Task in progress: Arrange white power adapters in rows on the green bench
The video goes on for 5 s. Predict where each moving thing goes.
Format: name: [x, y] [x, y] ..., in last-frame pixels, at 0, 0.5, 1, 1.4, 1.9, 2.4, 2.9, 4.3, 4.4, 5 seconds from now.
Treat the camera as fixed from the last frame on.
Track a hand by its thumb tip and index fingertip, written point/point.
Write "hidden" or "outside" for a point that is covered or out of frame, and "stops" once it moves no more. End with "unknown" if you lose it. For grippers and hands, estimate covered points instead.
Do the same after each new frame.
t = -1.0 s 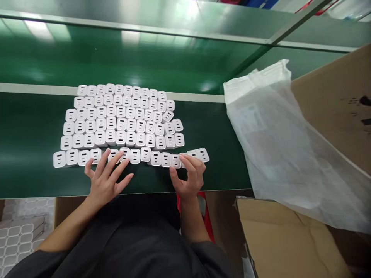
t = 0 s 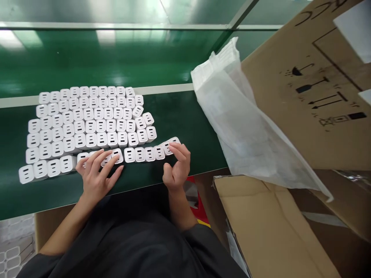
single white adapter shell: [174, 144] [175, 146] [174, 152] [174, 153] [182, 148] [183, 149] [174, 149] [180, 145] stops
left hand: [119, 164]/[119, 156] [120, 165]/[122, 155] [119, 165]/[122, 155] [117, 164]/[121, 156] [113, 163]/[118, 157] [110, 164]/[114, 158] [108, 166]/[112, 160] [109, 165]/[111, 159] [109, 165]/[109, 159] [104, 165]/[107, 159]
right hand: [169, 161]/[169, 146] [169, 156]/[174, 135] [173, 159]/[175, 139] [175, 158]/[175, 140] [184, 155]/[190, 137] [189, 158]/[200, 139] [179, 156]/[184, 139] [166, 166]/[161, 160] [166, 167]/[162, 160] [133, 163]/[126, 156]

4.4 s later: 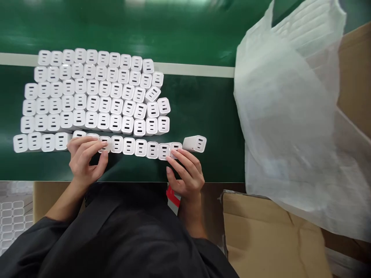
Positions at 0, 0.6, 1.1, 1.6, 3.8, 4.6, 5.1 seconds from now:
pair of white adapter shells: [134, 147] [134, 147] [133, 155] [133, 153] [168, 148] [134, 148] [134, 149]
three white adapter shells: [164, 151] [161, 149] [160, 152] [160, 152] [216, 153] [216, 157] [216, 157]
left hand: [105, 151]/[106, 145] [99, 151]/[102, 146] [85, 153]/[95, 146] [72, 159]/[71, 149] unknown
right hand: [169, 166]/[166, 158] [132, 155]/[126, 145] [125, 163]/[121, 149] [121, 166]/[111, 151] [203, 150]/[214, 137] [131, 161]/[125, 148] [140, 158]/[135, 142]

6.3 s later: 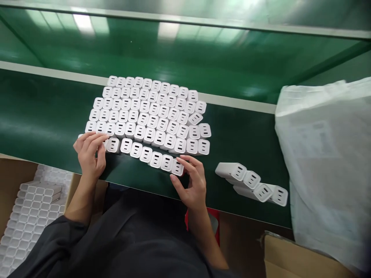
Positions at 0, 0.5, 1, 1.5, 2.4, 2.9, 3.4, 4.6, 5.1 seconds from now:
three white adapter shells: [93, 143] [93, 143] [92, 143] [91, 143] [90, 143] [94, 147] [106, 149] [117, 149] [115, 150]
pair of white adapter shells: [108, 144] [108, 144] [108, 144] [108, 144] [105, 155] [107, 164] [185, 196] [221, 176] [221, 176]
left hand: [102, 144]/[109, 137] [69, 137]/[73, 128] [77, 135]/[83, 131] [76, 135]/[84, 131] [80, 137]/[87, 132] [92, 143]/[93, 138] [102, 146]/[106, 143] [127, 157]/[129, 143] [134, 161]/[137, 142]
right hand: [173, 174]/[177, 159] [173, 173]/[175, 159] [173, 173]/[175, 160] [123, 174]/[112, 162] [105, 161]/[98, 151] [99, 170]/[99, 159] [172, 195]/[186, 190] [160, 169]/[161, 158] [154, 167]/[154, 153]

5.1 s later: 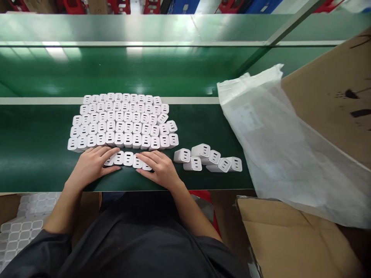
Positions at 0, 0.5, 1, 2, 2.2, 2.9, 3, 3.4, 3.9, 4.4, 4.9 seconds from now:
pair of white adapter shells: [189, 160] [193, 157] [202, 159] [209, 140] [210, 139] [218, 138] [220, 137] [219, 140] [219, 144] stops
three white adapter shells: [222, 164] [222, 164] [222, 161] [232, 153] [232, 152] [239, 149] [242, 149] [239, 148] [235, 148] stops
single white adapter shell: [202, 151] [202, 151] [202, 151] [226, 131] [227, 130] [224, 128] [225, 127] [221, 132] stops
left hand: [119, 166]/[119, 149] [117, 164]/[119, 144] [183, 184]/[206, 172] [222, 151]/[231, 142] [221, 149]/[233, 140] [218, 150]/[229, 133] [219, 149]/[230, 130] [261, 181]/[296, 161] [108, 170]/[106, 157] [106, 170]/[101, 150] [105, 171]/[95, 150]
right hand: [137, 167]/[135, 155] [188, 158]/[193, 148] [213, 159]/[223, 146] [226, 155]/[240, 143] [228, 156]/[239, 144] [231, 153]/[247, 140] [234, 151]/[251, 140] [230, 165]/[238, 149] [142, 173]/[143, 151] [144, 172]/[144, 153] [147, 170]/[147, 153]

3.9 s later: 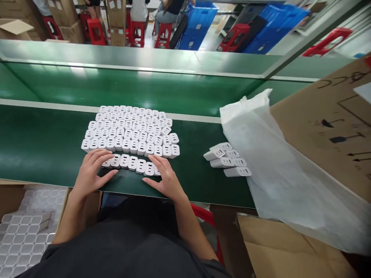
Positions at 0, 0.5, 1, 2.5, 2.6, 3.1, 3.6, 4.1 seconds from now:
three white adapter shells: [107, 161] [107, 161] [107, 161] [100, 177] [95, 181] [61, 208] [50, 224] [57, 267]
left hand: [116, 169]/[116, 157] [113, 170]/[111, 151] [111, 171]/[106, 151] [84, 158]/[102, 158] [80, 164]/[100, 162] [53, 231]/[58, 220] [70, 253]/[70, 234] [93, 246]/[94, 248]
right hand: [145, 177]/[148, 155] [147, 177]/[149, 158] [150, 173]/[151, 158] [105, 181]/[98, 167] [101, 182]/[92, 172] [67, 206]/[57, 205] [48, 220]/[47, 225] [52, 266]/[55, 274]

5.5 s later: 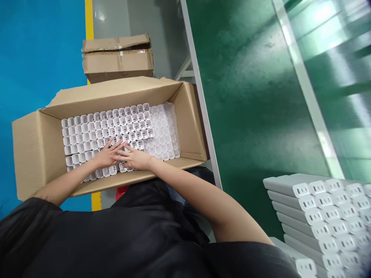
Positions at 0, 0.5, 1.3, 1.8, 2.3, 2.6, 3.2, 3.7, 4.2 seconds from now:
three white adapter shells: outside outside outside [312, 274] [317, 277] [312, 274] outside outside [320, 270]
left hand: [121, 159]/[130, 153] [122, 160]/[130, 153] [220, 200]/[273, 218] outside outside outside outside outside outside
right hand: [127, 165]/[124, 166] [139, 155]/[126, 154] outside outside outside outside outside outside outside

